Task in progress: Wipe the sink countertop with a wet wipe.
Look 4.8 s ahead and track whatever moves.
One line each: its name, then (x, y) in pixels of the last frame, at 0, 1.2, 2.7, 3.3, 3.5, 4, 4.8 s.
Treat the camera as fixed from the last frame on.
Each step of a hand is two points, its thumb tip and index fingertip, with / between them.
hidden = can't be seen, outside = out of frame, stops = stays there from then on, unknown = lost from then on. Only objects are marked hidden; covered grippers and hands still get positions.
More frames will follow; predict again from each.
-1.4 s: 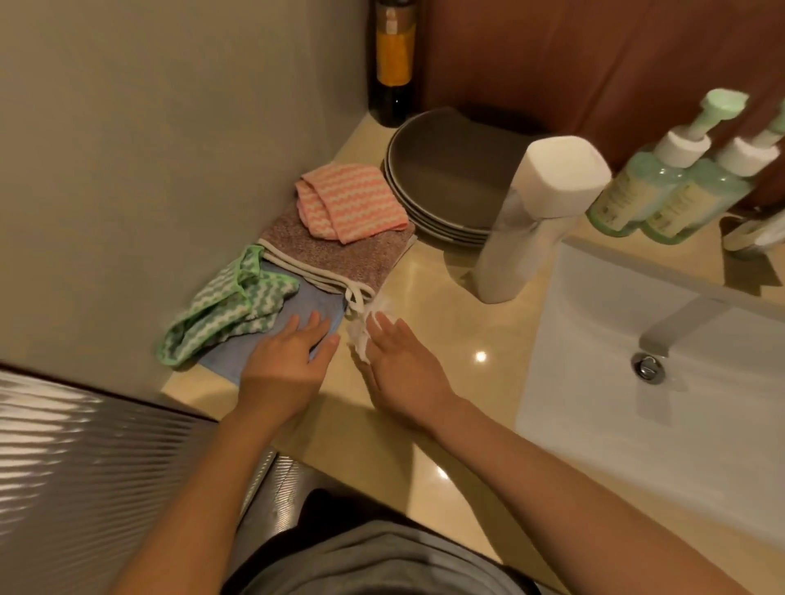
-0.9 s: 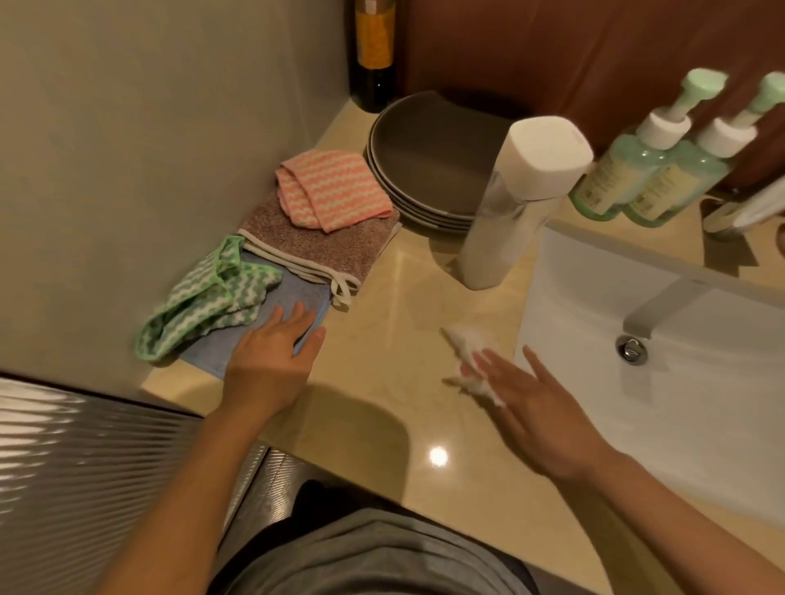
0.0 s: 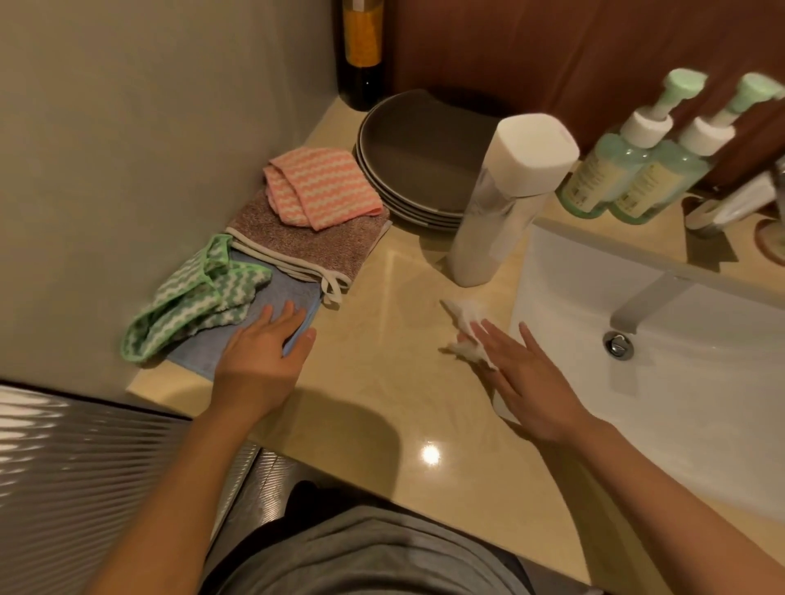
white wet wipe: (471, 331) (350, 311) (495, 498) (535, 474) (570, 532) (781, 533) outside
left hand: (311, 328)/(299, 301) (289, 330)/(299, 295) (352, 355)/(302, 312) (501, 487)/(475, 414) (573, 492)/(555, 433) (615, 443)/(603, 416) (719, 462)/(697, 439)
right hand: (482, 359)/(456, 328) (339, 341)/(340, 303) (488, 556)/(480, 495) (519, 523)/(522, 470) outside/(559, 536) (734, 556)/(774, 523) outside

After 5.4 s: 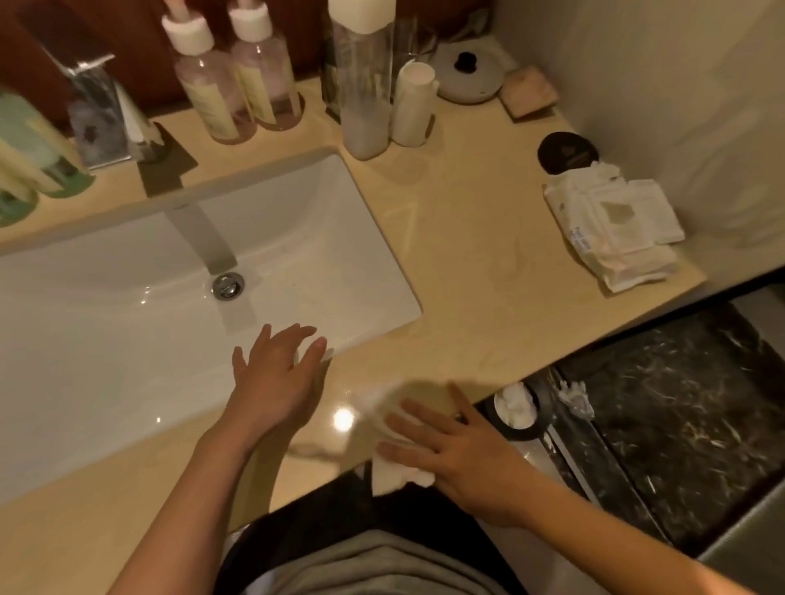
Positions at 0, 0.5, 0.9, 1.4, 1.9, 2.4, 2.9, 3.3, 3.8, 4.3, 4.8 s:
white wet wipe: (397, 454) (428, 327) (432, 387) (461, 258) (481, 334) (437, 191) (522, 325) (492, 219) (488, 211) (546, 309) (479, 276)
left hand: (320, 336)/(319, 324) (338, 340)/(343, 336) (352, 340)/(341, 380) (354, 309)/(329, 347) (342, 285)/(350, 305) (351, 293)/(360, 310) (365, 302)/(376, 317) (354, 302)/(366, 316) (342, 323)/(356, 331) (350, 318)/(363, 324) (355, 327)/(364, 332)
right hand: (429, 470)/(384, 439) (415, 357)/(409, 312) (439, 453)/(414, 403) (451, 283)/(438, 252) (509, 369)/(467, 341) (429, 215)/(416, 190) (542, 376)/(505, 327) (490, 242)/(472, 210) (483, 237)/(468, 201) (546, 357)/(513, 293) (471, 310)/(466, 273)

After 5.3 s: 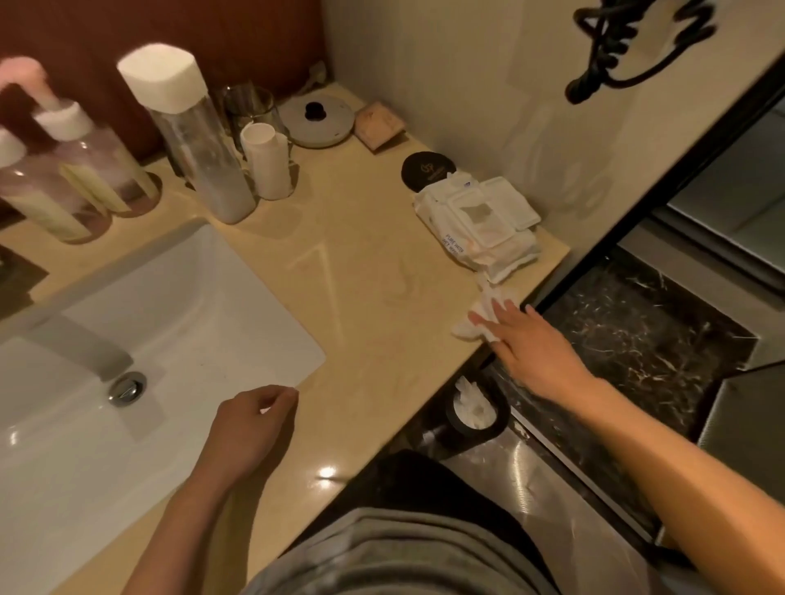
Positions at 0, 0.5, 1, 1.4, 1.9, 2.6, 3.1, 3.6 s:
white wet wipe: (487, 313) (411, 357) (334, 443) (371, 431) (379, 422) (577, 368) (589, 415) (552, 392)
left hand: (286, 385)/(295, 384) (291, 390)/(301, 388) (278, 394)/(289, 389) (319, 456)/(326, 441) (333, 429)/(328, 447) (604, 409)/(586, 396) (615, 425)/(595, 397) (564, 415)/(545, 402)
right hand: (488, 330)/(470, 297) (403, 394)/(391, 341) (355, 426)/(333, 436) (402, 417)/(375, 404) (411, 419)/(421, 422) (604, 373)/(567, 368) (583, 407)/(576, 406) (553, 396)/(556, 396)

